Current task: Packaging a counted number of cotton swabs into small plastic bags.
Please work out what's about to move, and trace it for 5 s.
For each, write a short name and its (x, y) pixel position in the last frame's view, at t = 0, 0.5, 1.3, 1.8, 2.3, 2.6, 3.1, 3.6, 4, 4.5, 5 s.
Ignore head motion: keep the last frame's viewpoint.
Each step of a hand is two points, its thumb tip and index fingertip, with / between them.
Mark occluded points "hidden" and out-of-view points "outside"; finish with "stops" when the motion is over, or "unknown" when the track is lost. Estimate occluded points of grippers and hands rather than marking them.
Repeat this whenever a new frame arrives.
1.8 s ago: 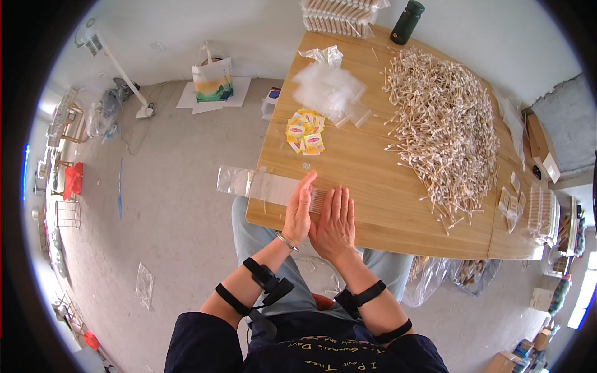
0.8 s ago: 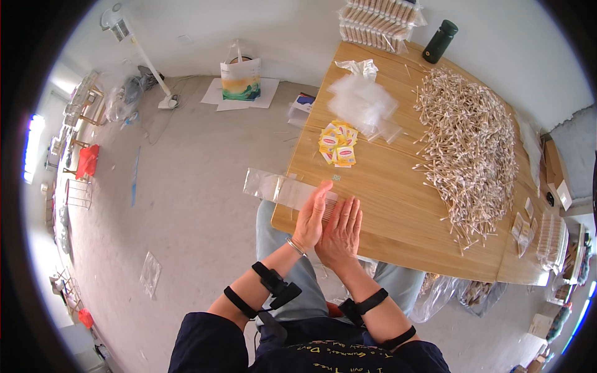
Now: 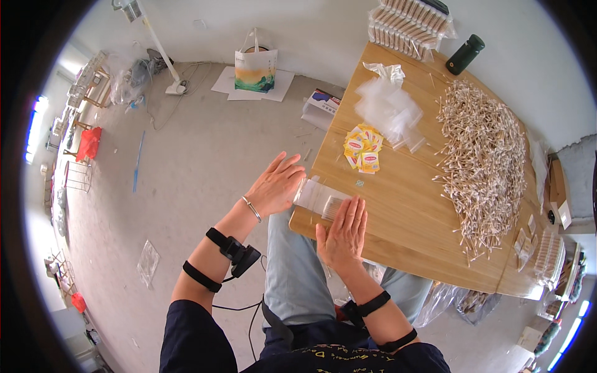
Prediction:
row of cotton swabs: (336, 209) (317, 198) (300, 192) (289, 189) (296, 189) stops
yellow paper label: (369, 160) (369, 160) (369, 160) (369, 160) (369, 160) (369, 160) (373, 162) (369, 159) (371, 162) (341, 190) (310, 194)
left hand: (289, 196)/(301, 176) (292, 201)/(304, 179) (275, 169)/(273, 163) (294, 177)/(298, 185) stops
right hand: (319, 227)/(350, 202) (301, 216)/(331, 191) unknown

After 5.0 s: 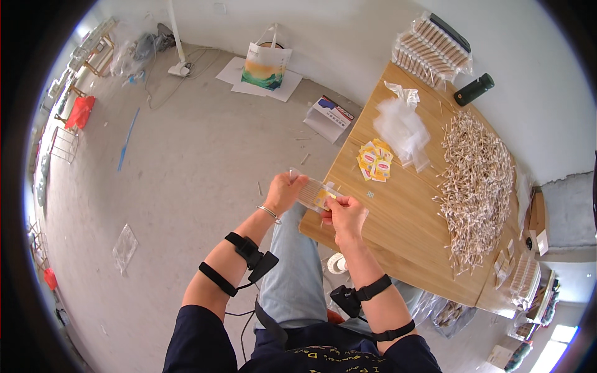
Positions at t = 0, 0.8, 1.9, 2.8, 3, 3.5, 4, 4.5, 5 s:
yellow paper label: (325, 199) (316, 192) (305, 191) stops
bunch of cotton swabs: hidden hidden (403, 225) (399, 237) (400, 229) (403, 231) (404, 231) (402, 232) (400, 237)
left hand: (305, 178)/(303, 187) (307, 176)/(305, 187) (392, 232)/(410, 216) (394, 239)/(399, 233) (393, 242)/(403, 234) (394, 236)/(403, 226) (396, 236)/(406, 226) (396, 234)/(401, 229) (395, 237)/(398, 234)
right hand: (330, 196)/(331, 202) (318, 190)/(320, 194) (397, 239)/(410, 225) (427, 226)/(431, 218) (403, 225)/(404, 218) (407, 237)/(417, 224) (413, 238)/(418, 232) (408, 243)/(412, 242) (421, 231)/(422, 231)

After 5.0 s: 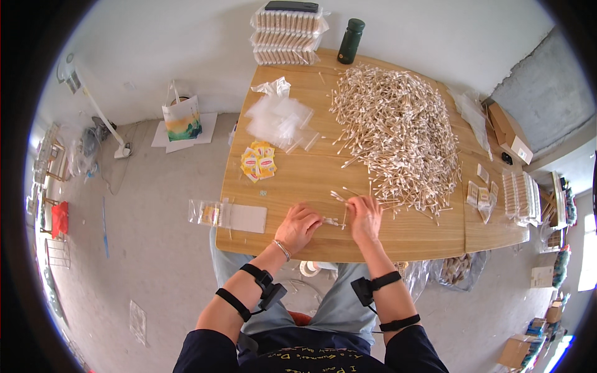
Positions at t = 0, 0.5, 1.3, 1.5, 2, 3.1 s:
bunch of cotton swabs: (324, 220) (319, 214) (330, 223) (322, 222) (309, 218) (314, 214)
left hand: (319, 222)/(320, 218) (323, 221)/(313, 199) (338, 236)/(328, 199) (323, 236)/(313, 195) (309, 236)/(300, 202) (314, 234)/(312, 220)
right hand: (350, 205)/(351, 203) (333, 212)/(325, 205) (352, 215)/(353, 201) (338, 222)/(345, 203) (304, 237)/(319, 205) (323, 211)/(331, 189)

